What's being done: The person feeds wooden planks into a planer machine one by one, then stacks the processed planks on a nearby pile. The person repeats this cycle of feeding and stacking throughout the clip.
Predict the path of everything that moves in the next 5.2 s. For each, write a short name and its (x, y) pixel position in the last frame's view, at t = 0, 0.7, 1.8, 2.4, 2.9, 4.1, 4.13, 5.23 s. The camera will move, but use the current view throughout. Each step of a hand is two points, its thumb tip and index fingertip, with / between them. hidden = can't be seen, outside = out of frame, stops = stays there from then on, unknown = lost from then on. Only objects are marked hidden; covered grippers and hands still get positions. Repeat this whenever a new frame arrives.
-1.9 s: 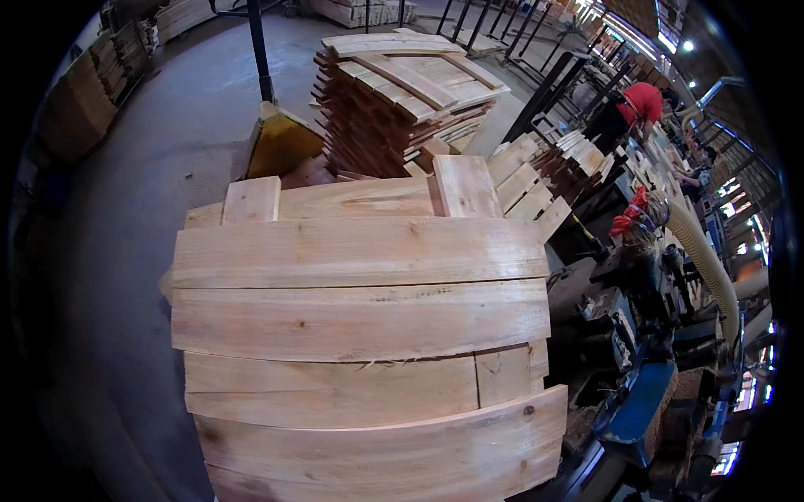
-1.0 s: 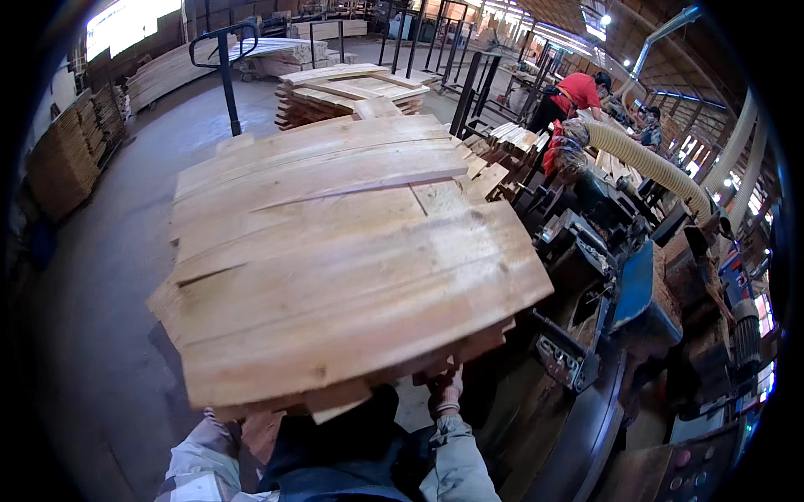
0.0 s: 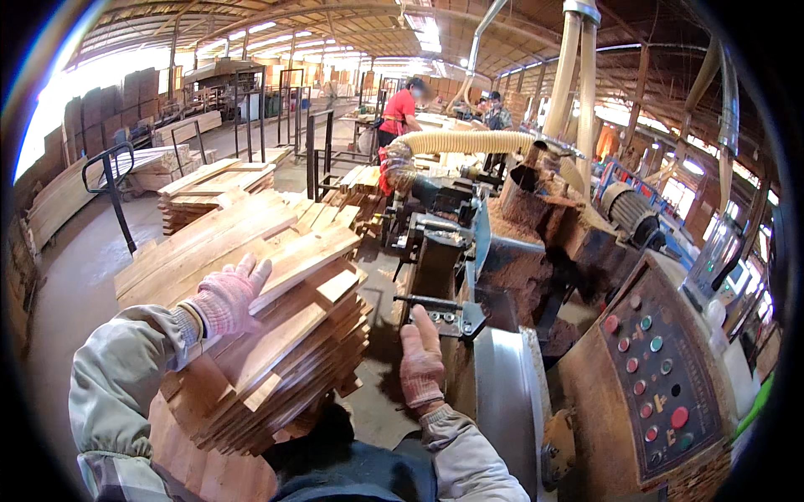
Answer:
light wooden plank: (261, 274) (482, 413) (498, 304) hidden hidden hidden hidden hidden
light wooden plank: (274, 282) (484, 407) (507, 412) (499, 319) hidden hidden hidden hidden
light wooden plank: (214, 248) (214, 248) (231, 237) (358, 270) (544, 449) (520, 365) (514, 355) hidden
light wooden plank: (201, 235) (201, 235) (230, 248) (351, 278) (508, 408) (492, 285) (492, 285) hidden
light wooden plank: (191, 223) (191, 223) (191, 223) (191, 223) (191, 223) (303, 245) (295, 243) (531, 434)
light wooden plank: (295, 252) (295, 252) (295, 252) (295, 252) hidden (305, 268) (298, 267) (509, 425)
left hand: (251, 325)/(262, 259) (462, 404)/(490, 394) (224, 254)/(230, 216) (397, 323)/(420, 317) (379, 250)/(390, 223) (273, 263)/(307, 225) (269, 262)/(304, 225) (319, 251)/(348, 231)
right hand: (406, 328)/(416, 309) outside/(524, 471) outside/(521, 483) (463, 386)/(490, 336) (497, 501)/(545, 486) (504, 428)/(518, 410) (501, 405)/(514, 389) outside

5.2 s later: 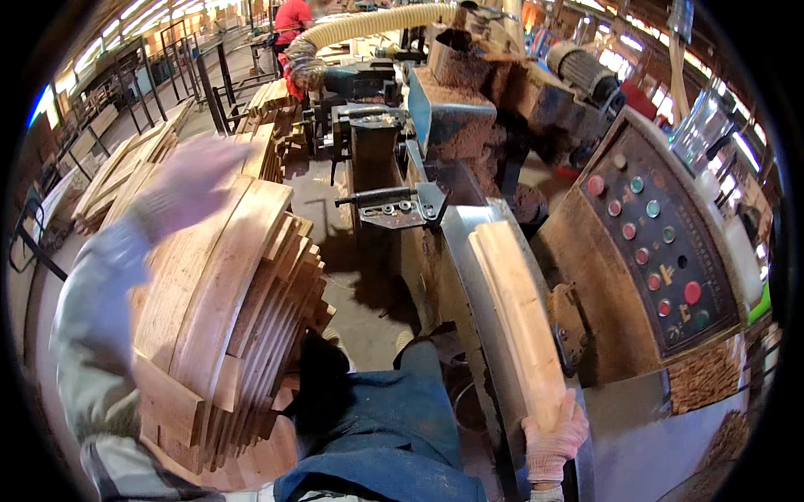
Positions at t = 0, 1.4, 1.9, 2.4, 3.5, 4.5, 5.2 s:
light wooden plank: (525, 314) (476, 234) (457, 200) hidden hidden hidden hidden
light wooden plank: (226, 295) (220, 258) (389, 202) (550, 285) (468, 213) (424, 155) hidden
light wooden plank: (178, 282) (178, 282) (370, 199) (503, 287) (503, 287) hidden hidden
light wooden plank: hidden hidden (167, 318) hidden (158, 232) (527, 271) (488, 265)
light wooden plank: hidden hidden (136, 305) hidden (174, 248) (488, 272) (488, 272)
curved wooden plank: hidden hidden hidden hidden (71, 258) (71, 258) (118, 227)
light wooden plank: hidden hidden hidden hidden (73, 257) (73, 257) (122, 233)
left hand: (213, 192)/(238, 153) (225, 343)/(194, 259) (425, 235)/(391, 194) (294, 261)/(297, 195) (160, 294)/(148, 231) (251, 208)/(258, 162) (129, 255)/(110, 220)
right hand: (527, 425)/(572, 392) (488, 305)/(500, 277) (416, 333)/(438, 271) (516, 385)/(561, 352) (475, 282)/(484, 266) (516, 378)/(560, 349) (510, 379)/(537, 345)

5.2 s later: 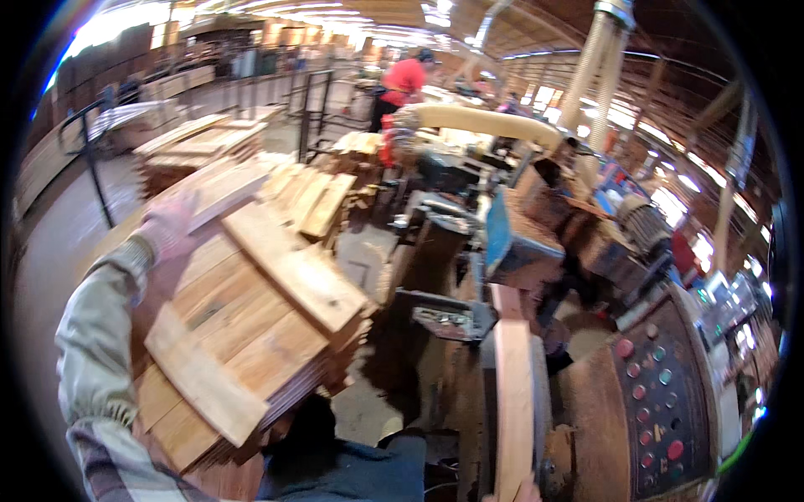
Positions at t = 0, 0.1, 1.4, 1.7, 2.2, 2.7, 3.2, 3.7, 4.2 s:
light wooden plank: (511, 395) (510, 427) hidden hidden hidden hidden hidden hidden hidden
curved wooden plank: (201, 203) (204, 197) (577, 391) (525, 299) (515, 431) (533, 344) (513, 313) hidden hidden
light wooden plank: (207, 216) (208, 211) (510, 317) (510, 317) (510, 317) hidden hidden hidden hidden
light wooden plank: (154, 211) (154, 211) (192, 187) (209, 194) (288, 253) (404, 314) (499, 459) (571, 322) (519, 414)
light wooden plank: (295, 267) (295, 267) (295, 267) (295, 267) (289, 277) (380, 343) (484, 459) (519, 355) hidden
left hand: (196, 233)/(194, 188) (180, 239)/(187, 188) (194, 213)/(186, 178) (196, 232)/(193, 179) (249, 274)/(297, 227) (348, 318)/(408, 286) (473, 413)/(527, 395) unknown
right hand: (491, 496)/(527, 475) outside/(521, 500) (515, 501)/(554, 494) (510, 390)/(548, 369) outside (496, 397)/(514, 368) outside (502, 407)/(549, 387) (468, 487)/(513, 461)

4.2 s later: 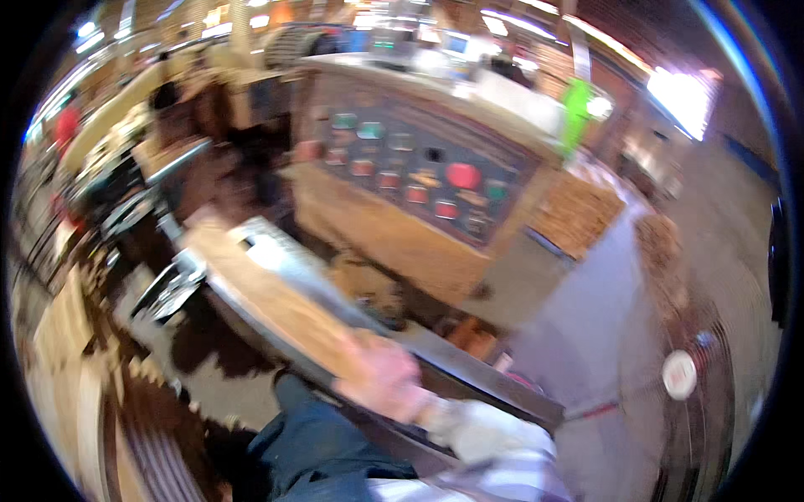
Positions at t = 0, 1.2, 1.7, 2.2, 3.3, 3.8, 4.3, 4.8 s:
light wooden plank: hidden (170, 297) (348, 274) (238, 213) (201, 249) hidden hidden hidden
light wooden plank: hidden (212, 263) (318, 299) (239, 238) hidden hidden hidden hidden
light wooden plank: hidden (116, 464) (116, 464) (74, 401) (130, 292) (330, 297) (227, 204) (289, 285)
light wooden plank: hidden (93, 467) (93, 467) (86, 402) (133, 315) (292, 313) (227, 239) (227, 239)
right hand: (338, 386)/(340, 333) (289, 395)/(283, 321) (396, 354)/(408, 311) (285, 268)/(291, 231) (227, 374)/(213, 299) (384, 387)/(395, 336) (271, 284)/(284, 234) (351, 356)/(346, 331)

